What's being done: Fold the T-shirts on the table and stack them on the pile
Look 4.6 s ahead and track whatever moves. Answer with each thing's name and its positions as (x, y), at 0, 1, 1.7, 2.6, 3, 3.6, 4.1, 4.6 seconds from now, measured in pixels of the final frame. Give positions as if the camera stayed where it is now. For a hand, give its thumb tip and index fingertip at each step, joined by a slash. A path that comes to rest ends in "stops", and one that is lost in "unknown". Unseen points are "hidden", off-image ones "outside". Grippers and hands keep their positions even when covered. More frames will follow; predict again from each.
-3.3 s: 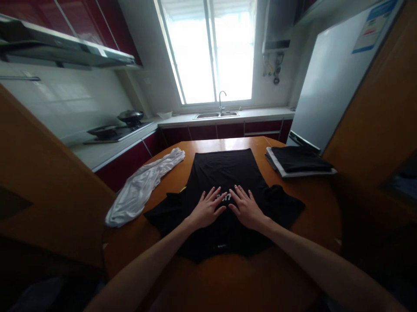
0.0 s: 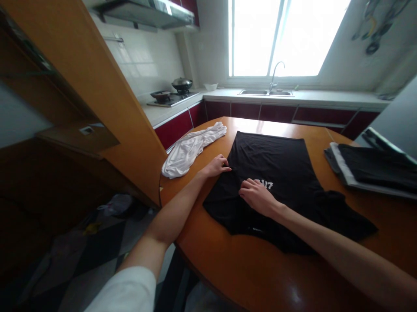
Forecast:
left hand: (231, 170)/(228, 168) (227, 166)/(225, 166) (228, 166)/(229, 166) (227, 156)/(231, 156) (235, 165)/(240, 159) (245, 173)/(245, 161) (237, 164)/(241, 159) (229, 164)/(229, 165)
right hand: (241, 195)/(240, 197) (242, 196)/(236, 186) (244, 190)/(241, 188) (243, 195)/(239, 193) (243, 194)/(238, 192) (242, 194)/(239, 194) (242, 194)/(240, 195) (247, 186)/(243, 188)

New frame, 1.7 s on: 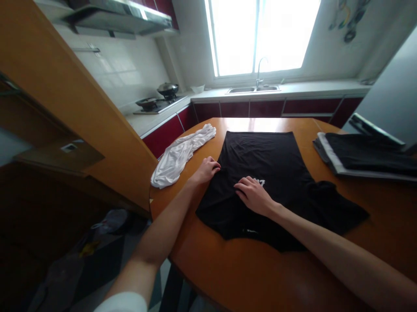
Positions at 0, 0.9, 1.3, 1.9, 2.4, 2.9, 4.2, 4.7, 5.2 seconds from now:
left hand: (219, 169)/(220, 169) (216, 159)/(221, 158) (225, 167)/(230, 160) (236, 174)/(236, 162) (227, 166)/(231, 160) (220, 167)/(220, 168) (232, 171)/(236, 165) (231, 170)/(234, 169) (238, 180)/(241, 169)
right hand: (236, 193)/(233, 190) (235, 198)/(231, 196) (234, 197)/(230, 195) (234, 197)/(232, 197) (234, 197)/(233, 197) (238, 188)/(235, 190) (239, 190)/(241, 195) (235, 205)/(242, 209) (236, 198)/(238, 202)

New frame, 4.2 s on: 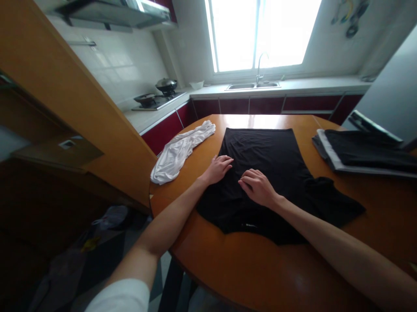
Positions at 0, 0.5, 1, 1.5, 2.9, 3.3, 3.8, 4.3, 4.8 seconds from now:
left hand: (231, 167)/(235, 161) (231, 166)/(233, 165) (237, 176)/(240, 165) (237, 177)/(240, 165) (236, 175)/(239, 163) (264, 199)/(270, 195) (268, 197)/(270, 198) (268, 195)/(269, 196) (275, 209)/(284, 197)
right hand: (238, 185)/(240, 190) (235, 200)/(241, 204) (235, 194)/(237, 197) (289, 162)/(285, 163) (307, 151)/(303, 150) (294, 165)/(291, 166) (288, 170)/(287, 172) (287, 169)/(287, 170) (316, 146)/(304, 156)

